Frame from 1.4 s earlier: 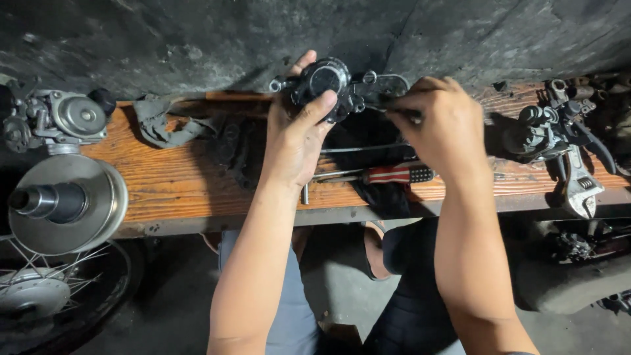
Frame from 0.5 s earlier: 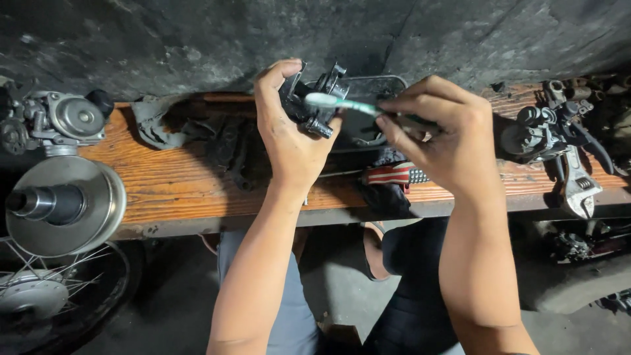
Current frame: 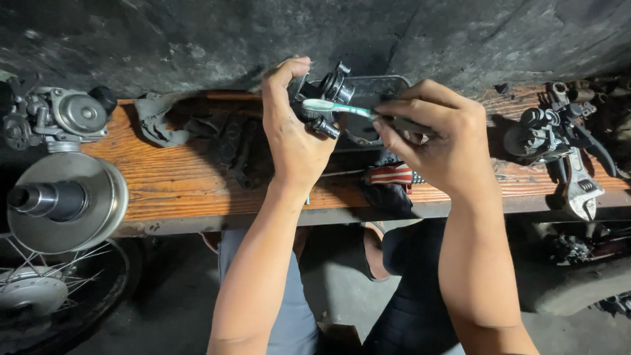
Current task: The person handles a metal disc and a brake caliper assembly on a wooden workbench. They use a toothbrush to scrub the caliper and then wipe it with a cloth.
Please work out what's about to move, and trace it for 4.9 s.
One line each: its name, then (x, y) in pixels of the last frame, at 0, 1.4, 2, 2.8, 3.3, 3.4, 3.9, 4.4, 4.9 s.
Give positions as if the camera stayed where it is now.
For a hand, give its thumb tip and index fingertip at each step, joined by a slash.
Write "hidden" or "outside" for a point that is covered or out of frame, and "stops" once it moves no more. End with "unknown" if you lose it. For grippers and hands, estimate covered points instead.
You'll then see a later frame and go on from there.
black brake caliper: (321, 97) (304, 84) (315, 88) (343, 102) (337, 96) (339, 96) (336, 84) (313, 77) (299, 74)
green and white toothbrush: (363, 112) (370, 83) (413, 75) (408, 96) (387, 92) (378, 88) (373, 78) (382, 101) (380, 78)
left hand: (345, 109)/(305, 69) (333, 93)/(279, 72) (349, 105)/(294, 67) (364, 137)/(321, 49) (345, 131)/(318, 42) (348, 133)/(321, 45) (346, 116)/(327, 50) (323, 110)/(298, 42) (303, 92)/(304, 62)
right hand: (381, 125)/(380, 108) (378, 96)/(389, 88) (422, 93)/(428, 71) (421, 110)/(423, 91) (396, 108)/(405, 93) (394, 110)/(402, 95) (392, 99)/(396, 81) (391, 113)/(387, 100) (392, 94)/(399, 74)

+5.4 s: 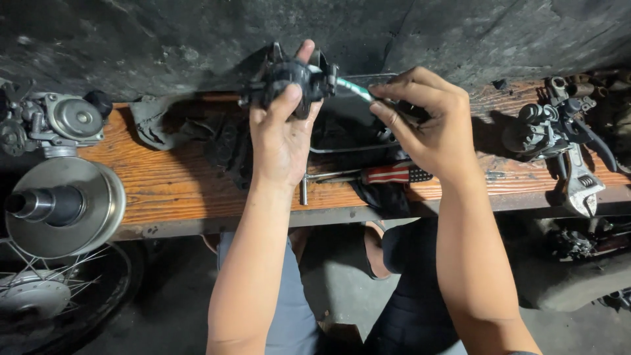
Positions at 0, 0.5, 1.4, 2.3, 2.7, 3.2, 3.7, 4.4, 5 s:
black brake caliper: (290, 81) (286, 82) (301, 82) (266, 77) (267, 84) (314, 97) (314, 97) (303, 90) (297, 84)
green and white toothbrush: (363, 93) (344, 96) (332, 93) (340, 110) (344, 113) (361, 109) (375, 117) (364, 117) (350, 102)
left hand: (293, 94)/(284, 54) (293, 93)/(271, 45) (262, 83)/(286, 61) (238, 74)/(243, 40) (239, 76)/(252, 48) (300, 82)/(320, 68) (307, 85)/(319, 65) (293, 80)/(301, 58) (310, 91)/(282, 54)
right hand: (377, 108)/(375, 90) (363, 118)/(361, 104) (343, 116)/(352, 104) (355, 126)/(359, 110) (365, 133)/(367, 114) (377, 120)/(370, 108) (377, 126)/(379, 107) (385, 127)/(376, 128) (376, 126)/(370, 112)

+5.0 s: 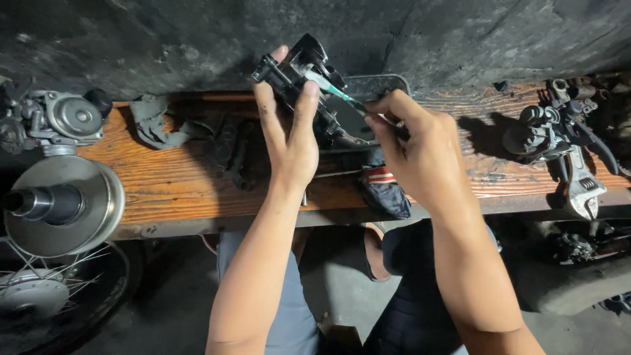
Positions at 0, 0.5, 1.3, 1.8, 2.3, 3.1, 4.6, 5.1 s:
black brake caliper: (300, 83) (278, 75) (294, 79) (299, 76) (289, 81) (293, 83) (293, 78) (282, 75)
green and white toothbrush: (353, 102) (342, 103) (348, 101) (353, 97) (359, 91) (378, 96) (347, 96) (363, 89)
left hand: (313, 91)/(285, 52) (262, 81)/(257, 59) (295, 83)/(274, 56) (313, 84)/(285, 50) (291, 83)/(267, 53) (280, 82)/(273, 51) (291, 87)/(273, 58) (269, 84)/(258, 53)
right hand: (378, 126)/(373, 112) (364, 118)/(361, 123) (363, 119)/(369, 110) (370, 113)/(372, 106) (372, 106)/(376, 105) (402, 108)/(401, 100) (358, 110)/(365, 102) (377, 98)/(389, 95)

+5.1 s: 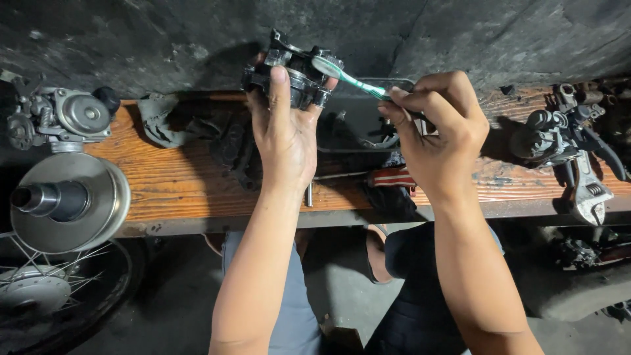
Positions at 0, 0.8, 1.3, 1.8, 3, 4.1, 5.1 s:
black brake caliper: (292, 75) (297, 80) (289, 80) (319, 79) (325, 102) (327, 105) (300, 82)
green and white toothbrush: (373, 90) (368, 99) (378, 91) (378, 76) (397, 79) (414, 87) (416, 99)
left hand: (280, 83)/(269, 52) (267, 75)/(293, 62) (271, 76)/(276, 65) (336, 95)/(296, 56) (289, 79)/(323, 64) (306, 88)/(350, 80) (311, 102)/(273, 49)
right hand: (386, 100)/(399, 97) (381, 109)/(390, 103) (387, 104)/(401, 97) (390, 90)/(402, 88) (406, 95)/(416, 89) (417, 98)/(430, 91) (384, 101)/(380, 77)

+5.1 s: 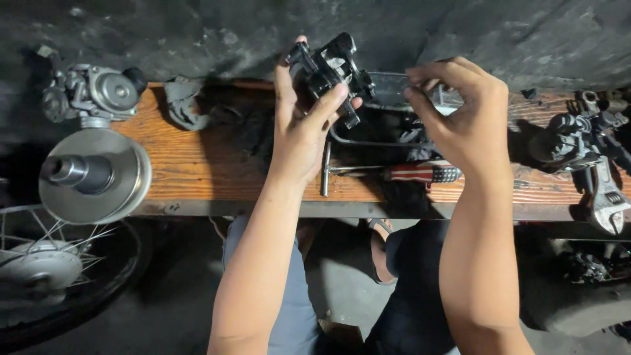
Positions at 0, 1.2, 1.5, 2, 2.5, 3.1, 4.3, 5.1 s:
black brake caliper: (327, 77) (159, 120) (172, 119) (191, 121) (201, 128) stops
green and white toothbrush: (444, 97) (394, 100) stops
grey cloth rag: (192, 108) (187, 87) (161, 62) (235, 81) (274, 63) (411, 70) (383, 53) (199, 131)
left hand: (342, 95)/(307, 42) (159, 143)/(89, 122) (179, 145)/(105, 120) (196, 145)/(145, 117) (229, 127)/(225, 64) (414, 24)/(430, 45) (390, 72)/(390, 33) (119, 79)/(130, 49)
right hand: (411, 98)/(410, 74) (204, 94)/(190, 84) (178, 61)/(169, 48) (247, 43)/(232, 32) (300, 38)/(282, 14) (451, 47)/(407, 28) (411, 52)/(391, 65) (248, 144)/(233, 134)

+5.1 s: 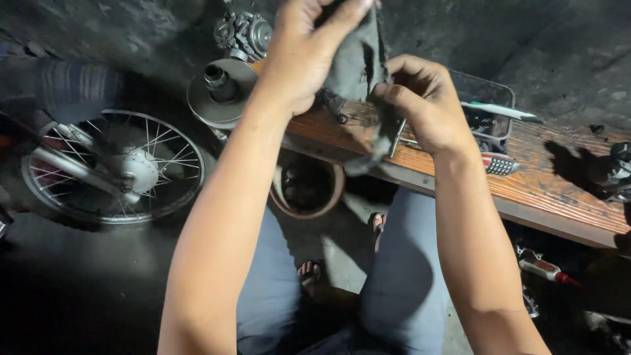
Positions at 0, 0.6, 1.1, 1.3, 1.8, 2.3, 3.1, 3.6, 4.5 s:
black brake caliper: (323, 99) (323, 99) (323, 99) (323, 99) (313, 99) (311, 114) (316, 114) (317, 115) (308, 112)
grey cloth rag: (359, 71) (301, 93) (355, 136) (352, 137) (337, 104) (312, 97) (319, 93) (323, 95) (317, 91)
left hand: (363, 8)/outside (319, 33)/(317, 14) (290, 51)/(285, 35) (319, 94)/(283, 55) (324, 125)/(298, 77) (312, 133)/(298, 85) (324, 137)/(305, 95) (328, 138)/(310, 96) (323, 132)/(298, 96)
right hand: (382, 93)/(377, 81) (308, 128)/(310, 84) (363, 120)/(361, 95) (360, 138)/(356, 103) (336, 108)/(344, 91) (307, 117)/(310, 110) (317, 110)/(316, 101) (327, 106)/(322, 103) (318, 108)/(307, 100)

